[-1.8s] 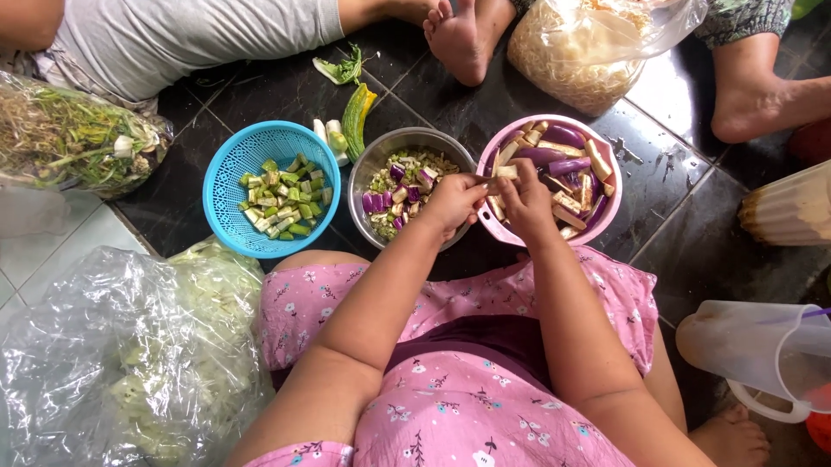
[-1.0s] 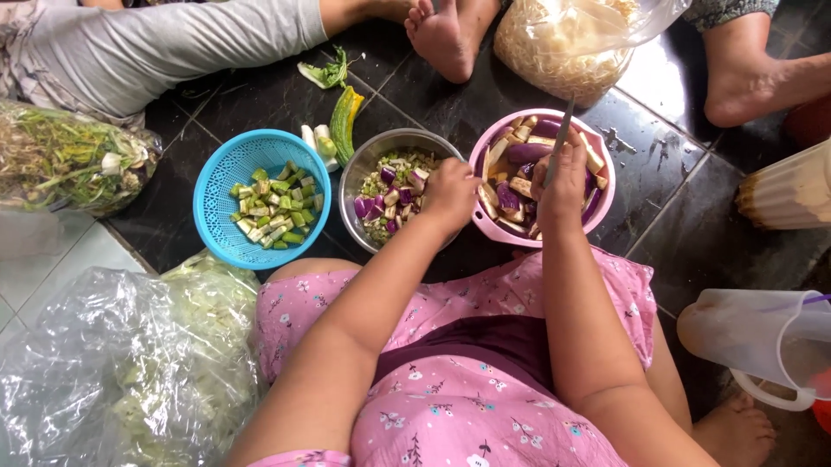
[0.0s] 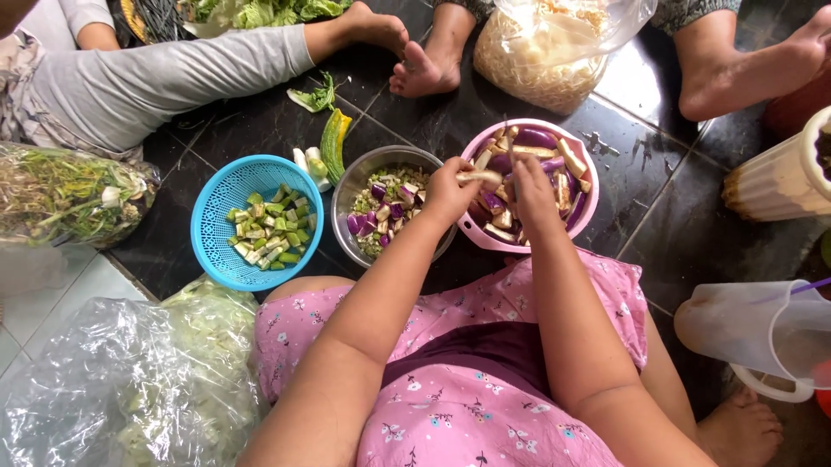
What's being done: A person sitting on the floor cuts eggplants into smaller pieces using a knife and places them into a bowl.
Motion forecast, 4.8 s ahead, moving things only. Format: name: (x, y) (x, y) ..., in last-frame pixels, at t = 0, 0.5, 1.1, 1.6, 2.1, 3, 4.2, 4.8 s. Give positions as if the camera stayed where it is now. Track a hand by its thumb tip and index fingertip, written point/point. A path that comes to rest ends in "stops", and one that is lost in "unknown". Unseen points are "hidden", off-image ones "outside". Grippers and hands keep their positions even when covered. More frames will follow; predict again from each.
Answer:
small kitchen knife: (512, 156) (484, 156) (482, 160) (484, 163) (481, 164) hidden (527, 140) (507, 153)
eggplant strip: (479, 176) (483, 157) (481, 153) (486, 158) (484, 154) (441, 194) hidden hidden
left hand: (483, 184)/(474, 171) (480, 167)/(472, 154) (476, 160)/(470, 152) (479, 167)/(479, 156) (474, 162)/(474, 150) (449, 189)/(446, 183) (493, 201)/(491, 201) (478, 168)/(476, 158)
right hand: (519, 160)/(505, 154) (500, 175)/(504, 137) (494, 174)/(501, 137) (487, 172)/(501, 129) (489, 177)/(506, 132) (497, 168)/(508, 151) (539, 156)/(527, 142) (518, 166)/(525, 143)

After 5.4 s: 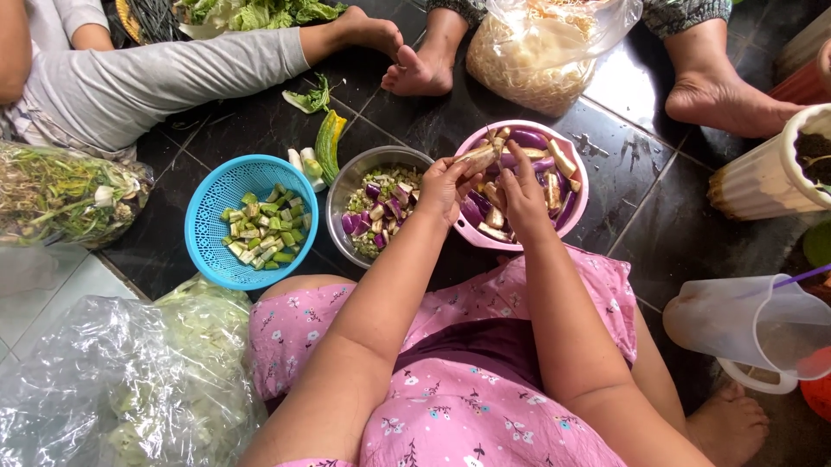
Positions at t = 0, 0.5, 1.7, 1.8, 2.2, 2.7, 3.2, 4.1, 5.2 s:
small kitchen knife: (497, 158) (480, 160) (486, 161) (485, 159) (490, 169) (493, 168) (536, 167) (535, 170) (545, 184)
eggplant strip: (476, 157) (473, 156) (466, 167) (467, 170) (463, 169) (472, 176) (485, 188) (481, 189) (475, 207)
left hand: (468, 162)/(461, 160) (463, 157)/(466, 159) (475, 173)/(475, 154) (475, 175)/(477, 156) (469, 172)/(470, 155) (480, 178)/(479, 162) (491, 196)/(495, 171) (481, 201)/(482, 181) (474, 213)/(469, 196)
right hand: (508, 170)/(511, 137) (488, 182)/(489, 145) (497, 174)/(487, 153) (497, 173)/(488, 156) (495, 174)/(487, 156) (495, 170)/(494, 158) (533, 155)/(533, 151) (541, 152)/(533, 149) (546, 161)/(540, 165)

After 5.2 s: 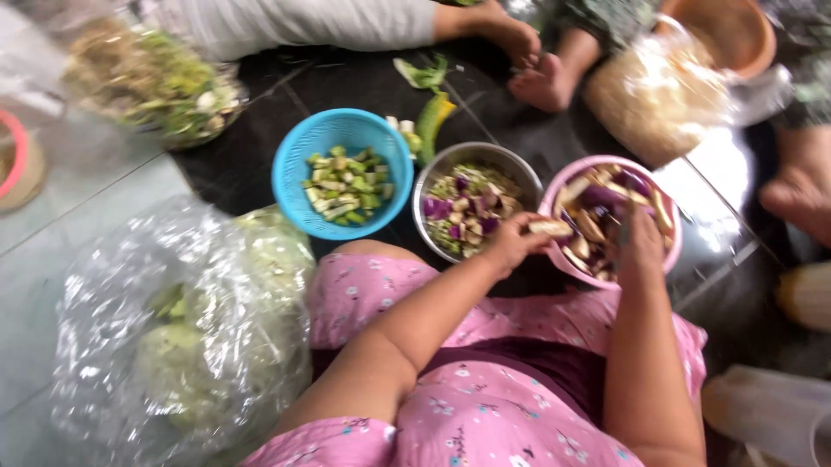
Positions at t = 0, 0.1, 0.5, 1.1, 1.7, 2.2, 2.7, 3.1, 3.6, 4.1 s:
small kitchen knife: (627, 226) (638, 215) hidden hidden hidden (569, 205) (566, 204) (557, 199) stops
eggplant strip: (548, 228) (549, 227) (529, 230) (528, 208) (528, 188) (556, 202) (556, 198) (553, 194) stops
left hand: (547, 234)/(544, 217) (547, 236)/(548, 221) (537, 234)/(537, 221) (535, 245)/(537, 230) (523, 199)/(520, 177) (552, 215)/(547, 193) (550, 209)/(547, 189) (544, 199)/(545, 183) (535, 194)/(538, 181) (539, 193)/(543, 182)
right hand: (638, 205)/(626, 207) (643, 204)/(630, 200) (419, 169)/(400, 157) outside (572, 184)/(565, 168) (580, 224)/(592, 190) (574, 218)/(583, 185) (565, 215)/(579, 185) (558, 212)/(570, 182) (558, 213)/(572, 182)

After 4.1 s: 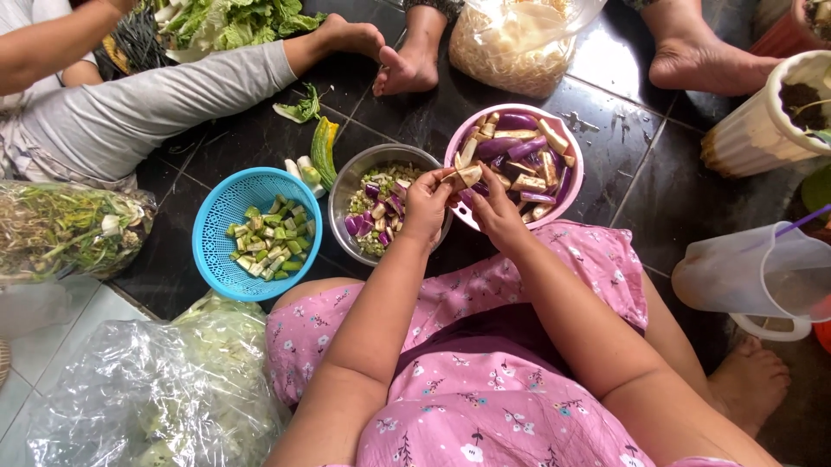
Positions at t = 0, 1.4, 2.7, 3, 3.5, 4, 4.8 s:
small kitchen knife: (462, 180) (443, 174) (554, 143) (538, 149) (499, 156) (488, 154) (492, 152)
eggplant strip: (464, 175) (383, 201) hidden hidden hidden hidden hidden
thick eggplant wedge: hidden hidden hidden (494, 165) (488, 156) stops
left hand: (454, 181)/(454, 169) (374, 202)/(371, 194) (491, 197)/(486, 191) (485, 167)/(492, 163) (491, 177)/(488, 147) (480, 161)/(477, 141) (484, 162)/(485, 144)
right hand: (475, 195)/(476, 161) (441, 200)/(444, 159) (560, 148)/(543, 144) (547, 147)/(534, 142) (507, 165)/(512, 133) (503, 168)/(516, 129) (499, 165)/(516, 123)

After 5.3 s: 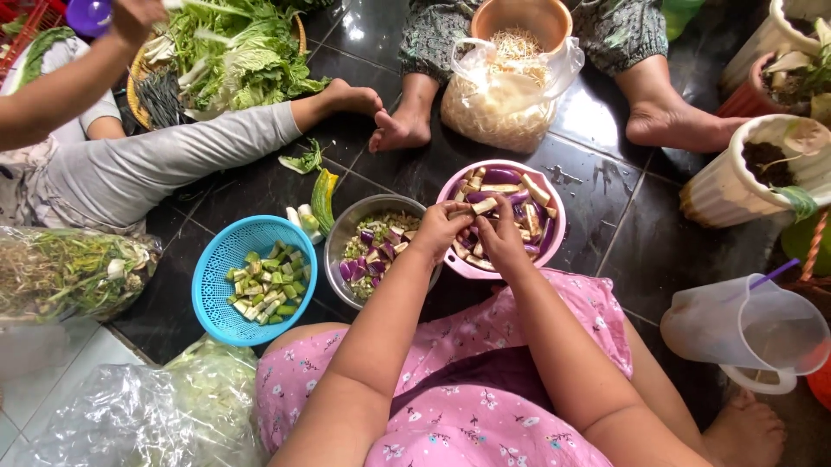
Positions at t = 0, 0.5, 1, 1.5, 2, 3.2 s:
small kitchen knife: (473, 211) (473, 212) (465, 214) (488, 203) (510, 192) (473, 216)
thick eggplant wedge: (476, 208) (481, 210) (473, 213) (389, 237) hidden hidden
left hand: (471, 219)/(472, 207) (473, 216)/(471, 211) (467, 217)/(464, 215) (399, 233)/(395, 229) (441, 233)/(440, 226) (443, 224)/(450, 209)
right hand: (479, 217)/(486, 194) (477, 220)/(483, 205) (469, 222)/(480, 210) (463, 219)/(471, 209) (489, 202)/(510, 175) (468, 217)/(480, 203)

